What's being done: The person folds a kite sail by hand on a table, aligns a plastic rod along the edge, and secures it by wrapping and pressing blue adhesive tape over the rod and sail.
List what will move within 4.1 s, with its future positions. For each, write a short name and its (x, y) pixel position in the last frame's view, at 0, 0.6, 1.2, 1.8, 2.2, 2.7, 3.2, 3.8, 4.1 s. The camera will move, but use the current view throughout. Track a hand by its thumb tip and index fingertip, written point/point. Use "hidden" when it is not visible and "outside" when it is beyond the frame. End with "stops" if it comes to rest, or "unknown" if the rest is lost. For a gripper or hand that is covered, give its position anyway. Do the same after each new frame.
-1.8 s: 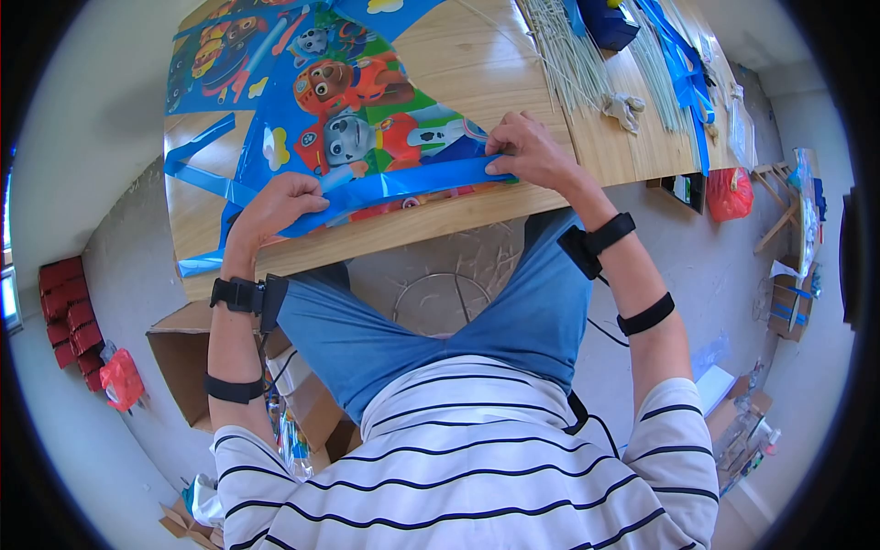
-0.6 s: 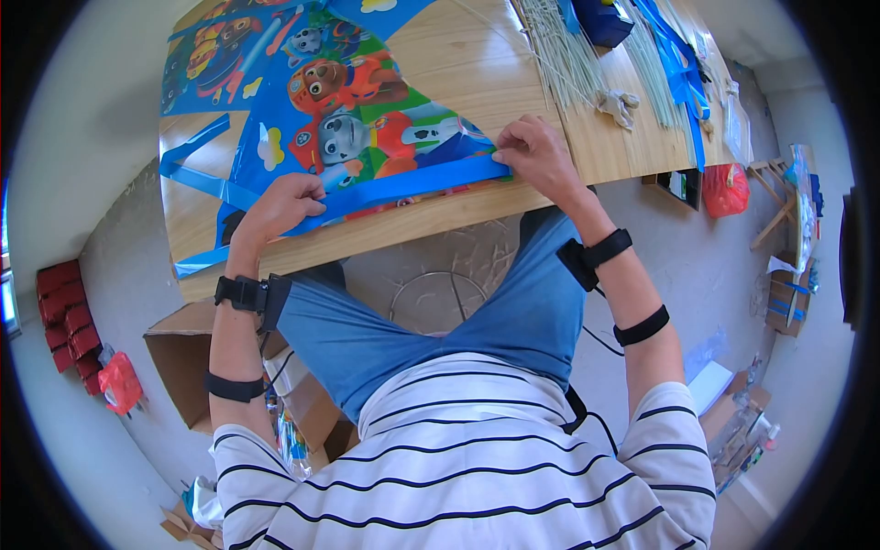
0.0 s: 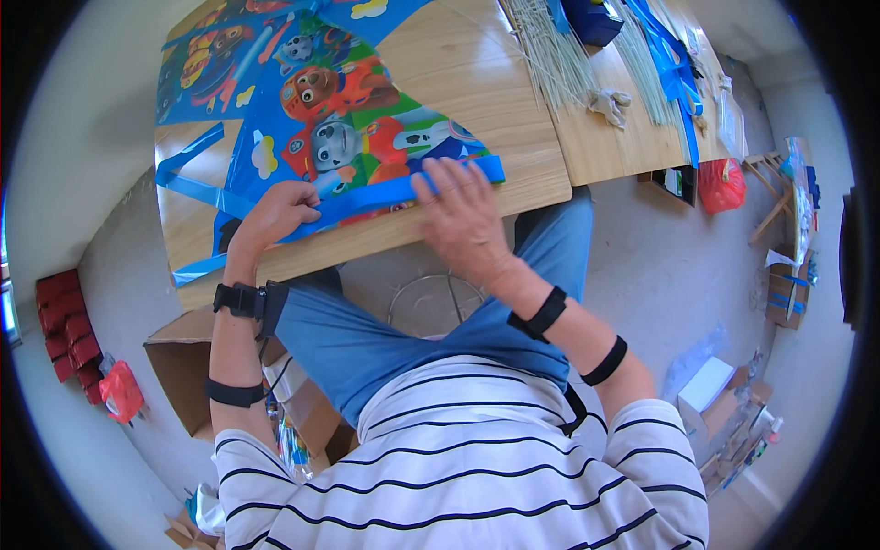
long blue plastic strip: (341, 205) (335, 207) (333, 206) (294, 219) (257, 236) (264, 238) (240, 241) (258, 239) (240, 248)
left hand: (315, 216)/(307, 208) (315, 217)/(307, 209) (316, 215)/(308, 208) (276, 222)/(269, 226) (244, 241)/(236, 243) (249, 245)/(239, 244) (197, 261)/(192, 258) (199, 267)/(193, 262) (190, 255)/(183, 241)
right hand: (422, 225)/(424, 178) (449, 205)/(449, 153) (422, 224)/(423, 161) (382, 251)/(369, 187) (379, 250)/(362, 193) unknown

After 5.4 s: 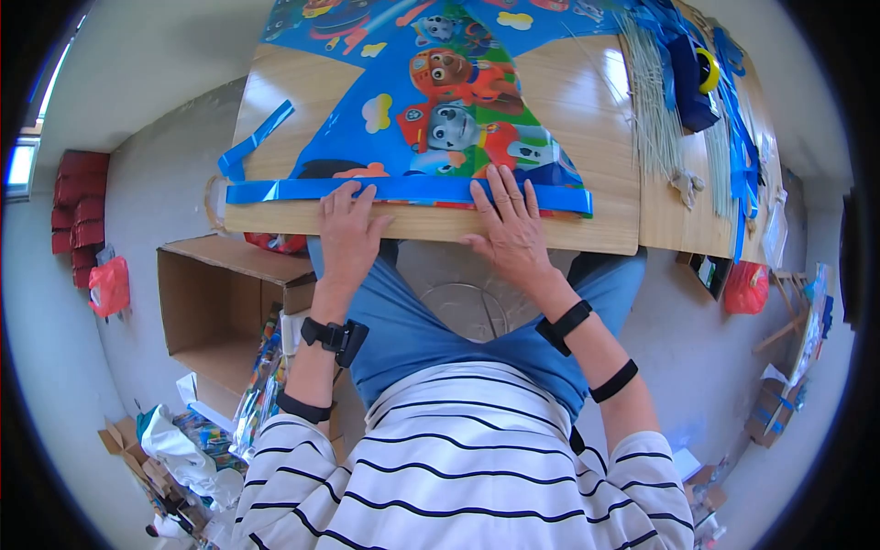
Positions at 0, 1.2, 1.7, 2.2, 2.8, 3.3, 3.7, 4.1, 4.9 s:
long blue plastic strip: (385, 190) (396, 191) (401, 189) (404, 188) (409, 188) (405, 189) (405, 190) (387, 189) (357, 185)
left hand: (386, 218)/(370, 189) (406, 223)/(391, 193) unknown
right hand: (466, 238)/(474, 183) (466, 224)/(469, 184) (533, 232)/(553, 182) (584, 221)/(587, 189) (578, 221)/(586, 188) (579, 205)/(585, 187) (581, 203)/(585, 190) (584, 204)/(590, 194) (588, 203)/(596, 198)

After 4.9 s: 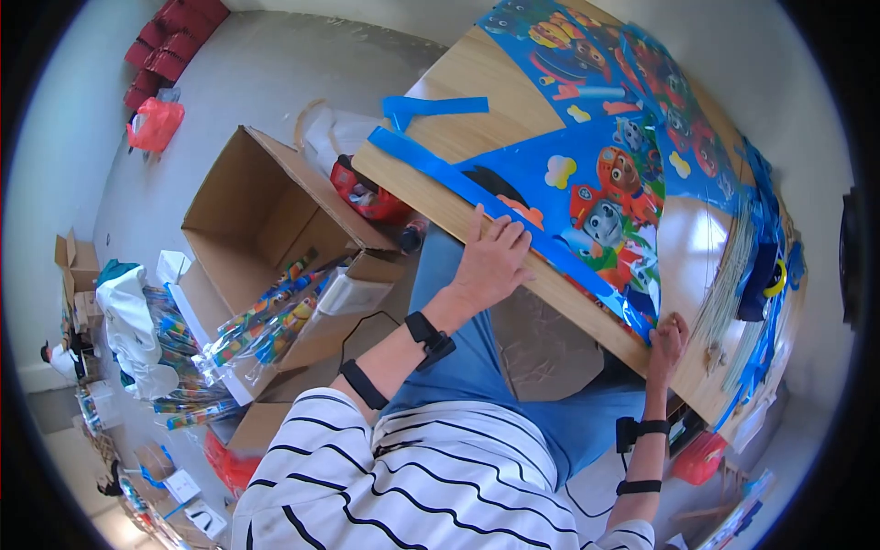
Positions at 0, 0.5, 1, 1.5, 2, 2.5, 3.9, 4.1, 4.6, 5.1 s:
long blue plastic strip: (502, 213) (485, 203) (424, 166) (432, 158) (574, 189) (601, 273) (622, 276) (622, 275) (636, 282) (623, 280)
left hand: (527, 276)/(527, 237) (525, 275)/(527, 237) (507, 230)/(525, 215) (499, 246)/(506, 222) (526, 276)/(528, 236) stops
right hand: (652, 334)/(660, 334) (653, 292)/(663, 283) (434, 184)/(440, 148) (420, 166)/(430, 159) (653, 156)/(644, 139) (705, 330)/(706, 326) (554, 233)/(565, 230) (557, 245)/(567, 236) (563, 246)/(575, 250) (564, 247)/(558, 227)

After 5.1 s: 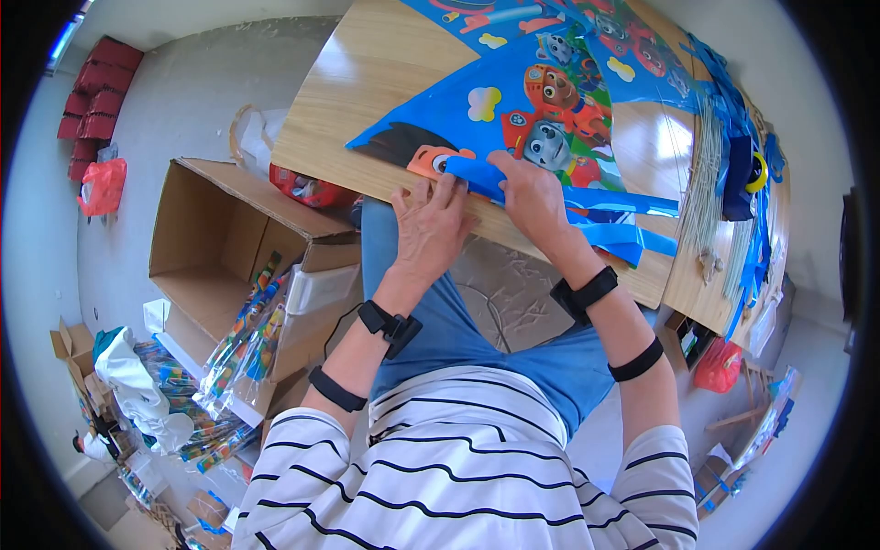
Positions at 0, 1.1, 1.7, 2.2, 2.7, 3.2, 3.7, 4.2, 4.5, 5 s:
long blue plastic strip: (580, 202) (578, 204) (579, 203) (579, 200) (539, 194) (589, 226) (605, 235) (608, 238) (596, 232) (571, 218)
left hand: (470, 220)/(462, 179) (428, 209)/(433, 176) (467, 162)/(467, 156) (466, 167)/(465, 159) (469, 173)/(468, 160) (465, 173)/(464, 160) (463, 172)/(463, 160) (477, 174)/(464, 160) (503, 188)/(474, 167) (504, 187)/(471, 167)
right hand: (505, 182)/(492, 162) (501, 198)/(476, 180) (500, 198)/(476, 180) (499, 197)/(477, 180) (558, 212)/(558, 198) (676, 266)/(677, 264) (695, 279)/(694, 283) (699, 274)/(700, 285) (698, 274)/(701, 285) (630, 202)/(632, 216)

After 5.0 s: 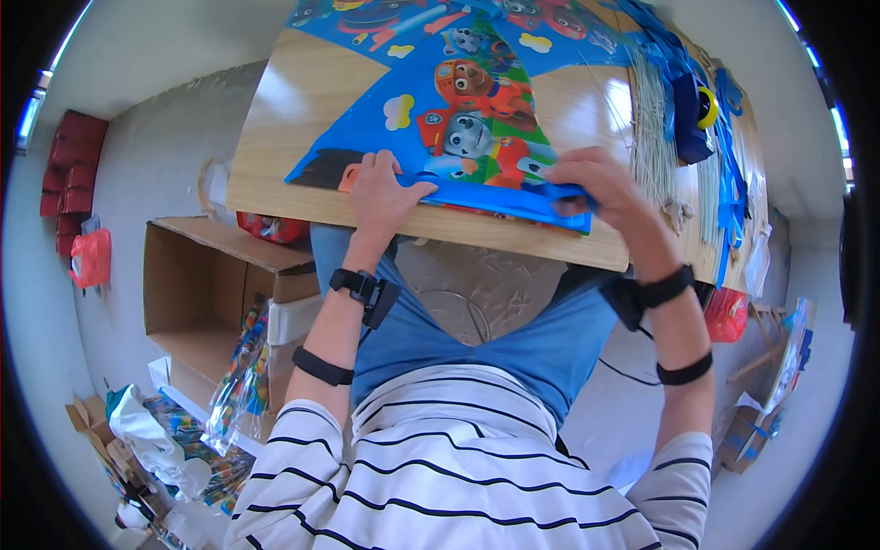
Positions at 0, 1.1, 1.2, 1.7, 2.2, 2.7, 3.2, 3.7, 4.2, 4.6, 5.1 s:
long blue plastic strip: (495, 198) (438, 191) (438, 191) (481, 197) stops
left hand: (431, 185)/(394, 174) (402, 179)/(394, 175) stops
right hand: (547, 165)/(554, 179) (451, 143)/(453, 184) (453, 148)/(455, 182) (538, 179)/(541, 185) (540, 201)/(543, 200) (539, 200)/(547, 202) (537, 200)/(543, 199) (539, 201)/(537, 193) (527, 222)/(528, 212) stops

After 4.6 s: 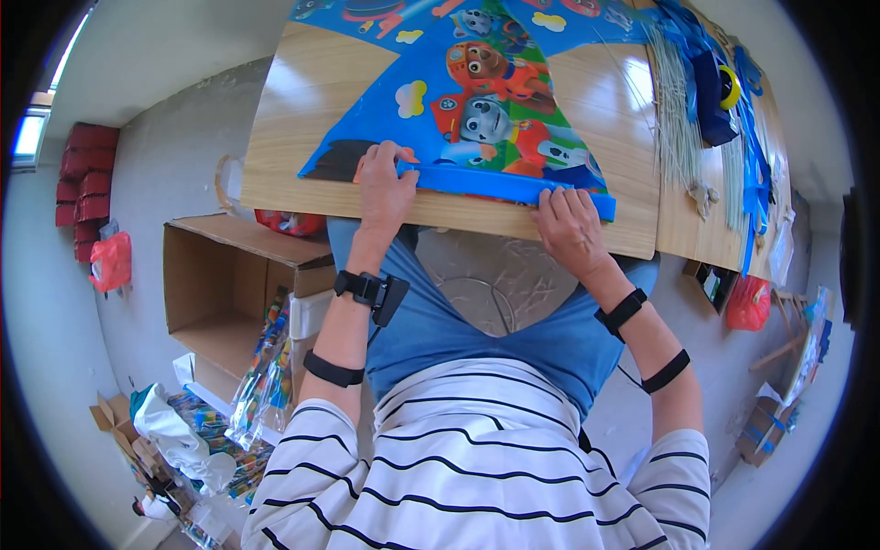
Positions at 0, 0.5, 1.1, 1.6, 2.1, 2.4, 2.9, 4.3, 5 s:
long blue plastic strip: (496, 184) (496, 185) (495, 187) (497, 184) (493, 183) (494, 181) (617, 193) stops
left hand: (412, 173)/(405, 160) (412, 170)/(406, 156) (418, 184)/(419, 176) (408, 191)/(414, 180) (404, 190)/(415, 179) (406, 186)/(414, 177) (407, 155)/(411, 154) (460, 151)/(463, 150) (487, 204)/(493, 155)
right hand: (539, 214)/(547, 192) (545, 211)/(548, 193) (547, 212)/(548, 191) (541, 211)/(548, 202) (544, 210)/(547, 192) (547, 206)/(548, 194) (553, 178)/(550, 174) (544, 174)/(541, 161) (541, 173)/(539, 162)

